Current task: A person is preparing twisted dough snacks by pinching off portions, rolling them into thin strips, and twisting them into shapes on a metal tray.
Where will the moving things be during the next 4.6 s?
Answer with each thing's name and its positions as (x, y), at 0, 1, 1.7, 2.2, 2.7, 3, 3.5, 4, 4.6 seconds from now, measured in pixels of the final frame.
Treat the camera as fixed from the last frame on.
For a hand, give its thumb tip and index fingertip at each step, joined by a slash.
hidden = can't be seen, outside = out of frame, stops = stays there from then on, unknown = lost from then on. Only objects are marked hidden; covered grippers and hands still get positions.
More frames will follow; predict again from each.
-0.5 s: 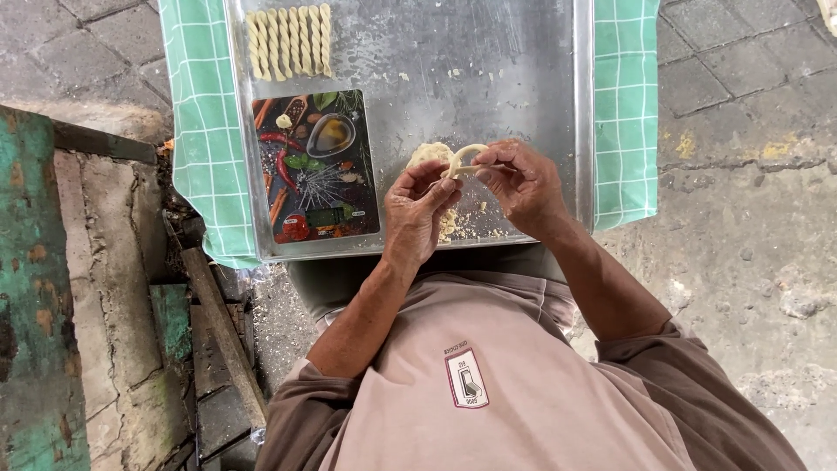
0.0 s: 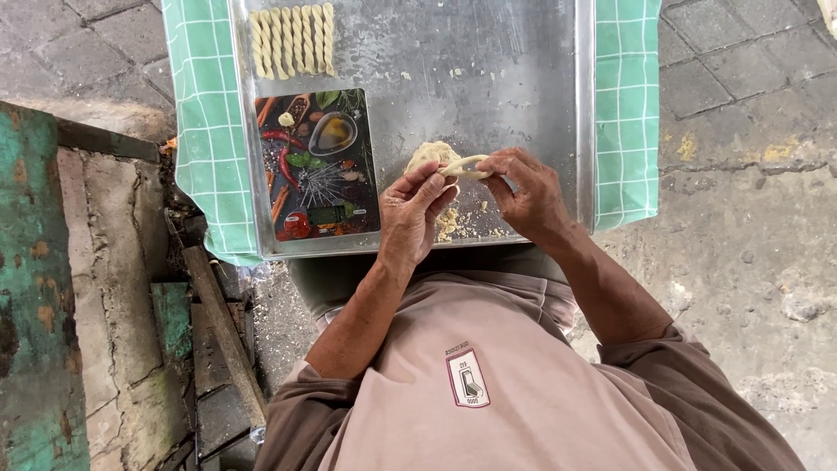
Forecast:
twisted dough strip: (466, 166) (449, 180) (449, 185) (446, 186) (446, 189) (444, 184) (445, 185) (439, 178) (431, 154)
left hand: (441, 179)/(436, 165) (427, 172)/(415, 161) (425, 172)/(412, 162) (422, 172)/(411, 163) (423, 172)/(413, 165) (420, 170)/(409, 163) (416, 169)/(406, 163) (408, 170)/(402, 163) (402, 167)/(396, 156)
right hand: (481, 173)/(480, 168) (462, 195)/(467, 181) (461, 191)/(463, 187) (455, 213)/(461, 190) (459, 204)/(462, 195) (470, 188)/(472, 186) (462, 195)/(464, 187) (462, 187)/(464, 176) (458, 131)/(454, 129)

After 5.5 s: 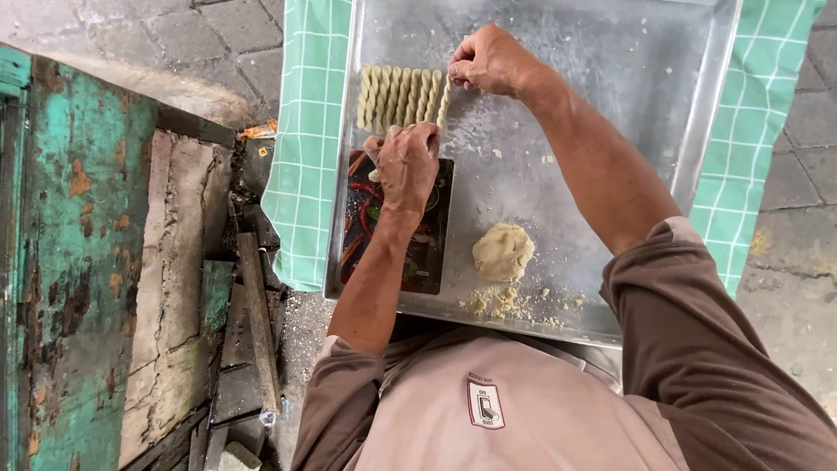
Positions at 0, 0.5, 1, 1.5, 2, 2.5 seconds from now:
left hand: (431, 137)/(436, 141) (426, 145)/(434, 147) (429, 148)/(435, 141) (419, 151)/(430, 153) (368, 213)/(383, 194) (392, 262)/(406, 246)
right hand: (451, 73)/(453, 83) (448, 78)/(453, 65) (451, 63)/(457, 54) (458, 142)/(445, 139) (460, 144)/(442, 145) (476, 163)/(456, 151)

